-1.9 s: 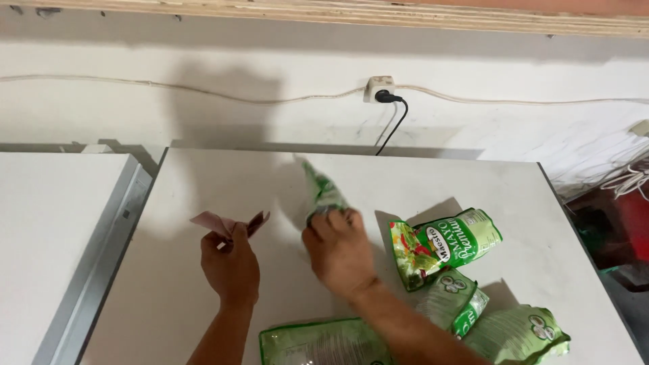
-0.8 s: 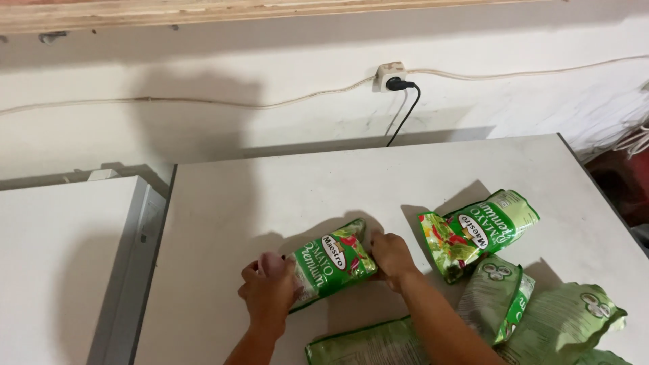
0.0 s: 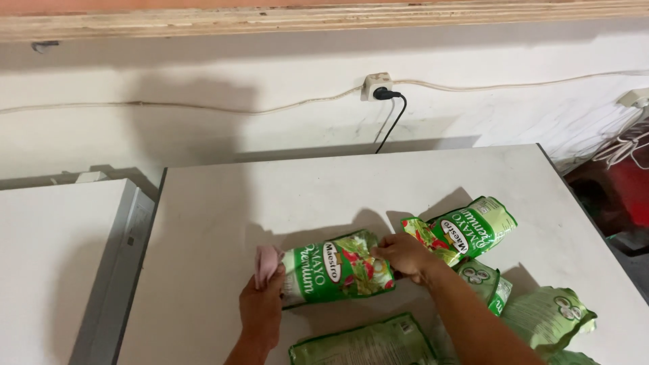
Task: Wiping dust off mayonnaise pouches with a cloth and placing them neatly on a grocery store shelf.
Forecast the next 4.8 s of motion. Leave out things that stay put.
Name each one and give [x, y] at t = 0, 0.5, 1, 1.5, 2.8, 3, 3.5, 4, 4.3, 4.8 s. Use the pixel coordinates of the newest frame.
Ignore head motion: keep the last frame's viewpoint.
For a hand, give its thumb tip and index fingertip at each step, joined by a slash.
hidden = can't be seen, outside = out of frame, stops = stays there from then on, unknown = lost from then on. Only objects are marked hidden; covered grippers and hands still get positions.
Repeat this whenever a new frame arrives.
pink wiping cloth: [266, 264] [265, 262] hidden hidden [311, 228] [304, 254] [314, 256] [390, 243] [385, 226] [321, 232]
green Maestro mayonnaise pouch: [335, 269] [329, 268] [335, 269] [332, 268] [299, 271] [304, 270] [302, 255] [303, 255] [312, 243] [295, 259]
left hand: [277, 272]/[277, 281] [273, 261]/[279, 266] [279, 249]/[274, 260] [275, 258]/[284, 266] [261, 262]/[271, 273] [266, 273]/[259, 279] [260, 257]/[260, 266] [280, 303]/[271, 290] [275, 249]/[276, 253] [255, 268]/[257, 278]
right hand: [369, 250]/[370, 256] [371, 244]/[377, 234] [369, 233]/[374, 234] [375, 226]/[377, 232] [320, 255]/[307, 235] [312, 290]/[289, 269] [316, 281]/[300, 263] [374, 241]/[381, 241] [386, 228]/[391, 217] [327, 257]/[310, 248]

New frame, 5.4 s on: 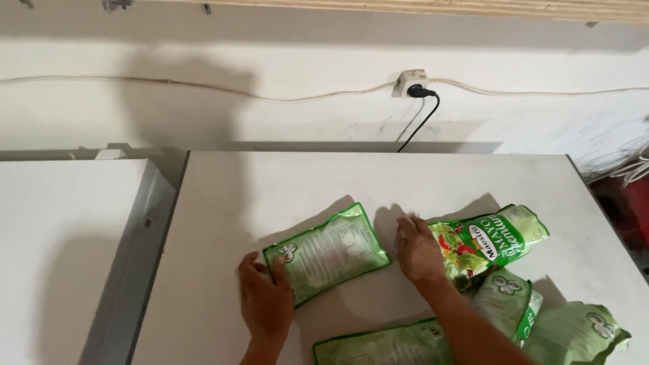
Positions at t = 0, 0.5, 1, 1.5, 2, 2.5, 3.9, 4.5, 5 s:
pink wiping cloth: [405, 220] [401, 246] hidden hidden hidden hidden hidden hidden hidden
green Maestro mayonnaise pouch: [327, 253] [343, 229] [444, 255] [496, 245] [571, 112] hidden hidden hidden outside
left hand: [284, 258]/[273, 263] [332, 253]/[316, 224] [407, 264]/[403, 253] [451, 242]/[442, 231] [529, 124]/[511, 96] unknown
right hand: [393, 244]/[388, 224] [399, 255]/[409, 223] [466, 213]/[438, 217] [538, 195]/[504, 203] [571, 126]/[554, 107] unknown

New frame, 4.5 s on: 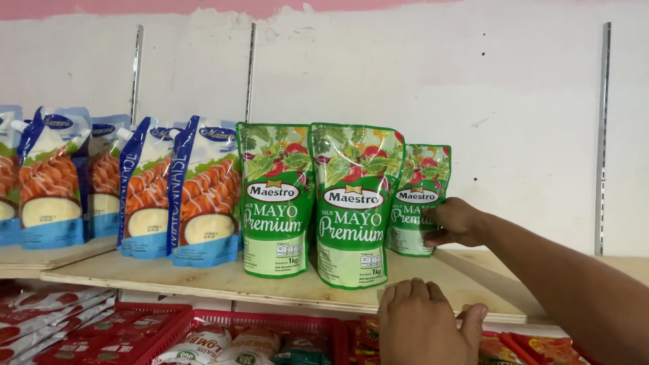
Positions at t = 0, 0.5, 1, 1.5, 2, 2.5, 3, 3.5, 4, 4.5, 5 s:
left hand: [481, 312]/[428, 296] [481, 308]/[428, 299] [482, 309]/[429, 299] [483, 310]/[431, 300] [483, 310]/[429, 305] [482, 310]/[432, 307] [476, 308]/[434, 294] outside outside outside outside
right hand: [422, 211]/[419, 220] [434, 209]/[429, 215] [431, 205]/[428, 209] [409, 229]/[408, 222] [404, 224]/[412, 221] [406, 232]/[414, 211] [456, 285]/[480, 228] outside outside outside outside

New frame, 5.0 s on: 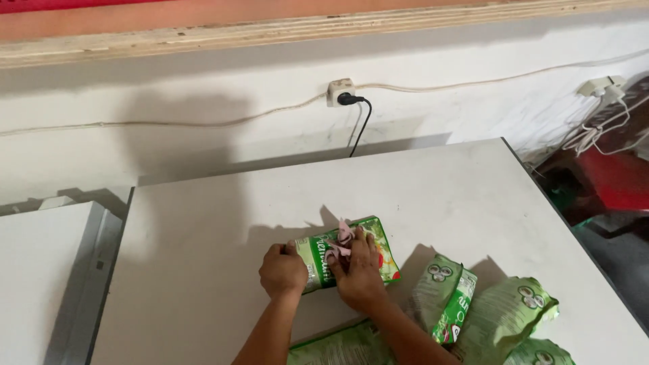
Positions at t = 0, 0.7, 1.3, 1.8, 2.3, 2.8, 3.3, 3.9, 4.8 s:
pink wiping cloth: [342, 241] [359, 225] [346, 216] [386, 228] [388, 226] [389, 225] [296, 269] [352, 227] [400, 240]
green Maestro mayonnaise pouch: [340, 255] [311, 257] [314, 262] [321, 253] [318, 251] [325, 247] [347, 261] [330, 260] [343, 241]
left hand: [292, 243]/[291, 257] [273, 257]/[281, 270] [279, 261]/[284, 274] [269, 249]/[280, 264] [270, 253]/[285, 260] [301, 274]/[290, 275] [293, 267]/[291, 279] [282, 265]/[289, 272] [319, 245]/[335, 241]
right hand: [333, 262]/[355, 234] [350, 241]/[346, 223] [339, 235]/[331, 218] [378, 248]/[362, 234] [368, 248]/[356, 231] [383, 211]/[386, 209] [320, 280]/[301, 255] [368, 252]/[348, 233] [385, 196]/[368, 216]

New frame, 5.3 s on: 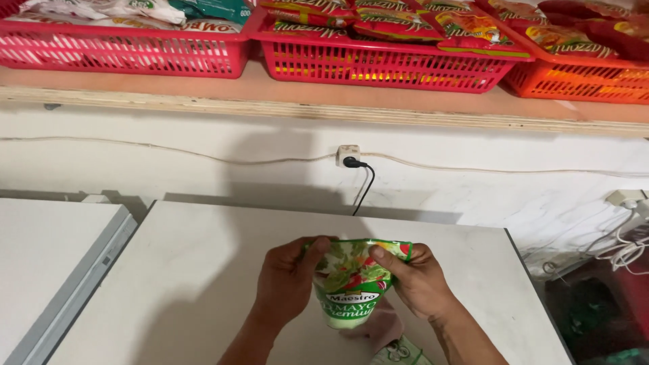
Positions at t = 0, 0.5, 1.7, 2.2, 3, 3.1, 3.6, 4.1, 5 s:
pink wiping cloth: [380, 323] hidden hidden hidden hidden hidden hidden hidden [376, 302]
green Maestro mayonnaise pouch: [353, 284] [374, 285] hidden outside outside outside outside outside hidden
left hand: [325, 243]/[334, 243] [367, 299]/[368, 283] unknown
right hand: [377, 250]/[369, 255] [404, 224]/[385, 234] outside outside outside outside outside outside [349, 335]/[350, 304]

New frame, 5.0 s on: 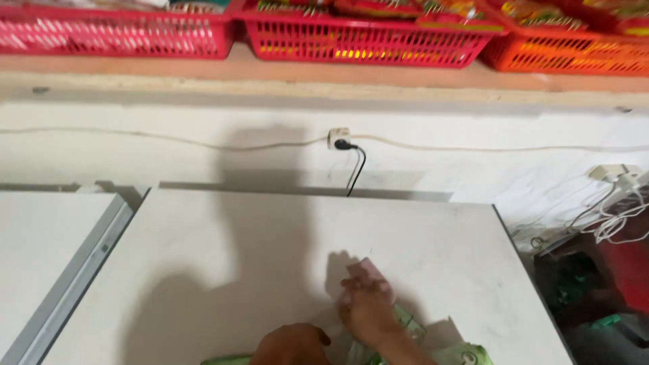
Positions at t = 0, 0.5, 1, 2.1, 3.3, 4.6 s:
pink wiping cloth: [368, 275] [347, 290] [403, 260] hidden [327, 239] [383, 250]
green Maestro mayonnaise pouch: [233, 361] [297, 348] [346, 276] [327, 272] stops
left hand: [330, 349]/[326, 329] [328, 323]/[325, 290] [300, 269]/[306, 293] [283, 260]/[291, 277] [293, 266]/[300, 279] [282, 262]/[288, 271]
right hand: [344, 306]/[343, 278] [364, 301]/[361, 283] [377, 260]/[381, 258] [379, 246]/[384, 253] [331, 253]/[328, 232] [374, 271]/[364, 252]

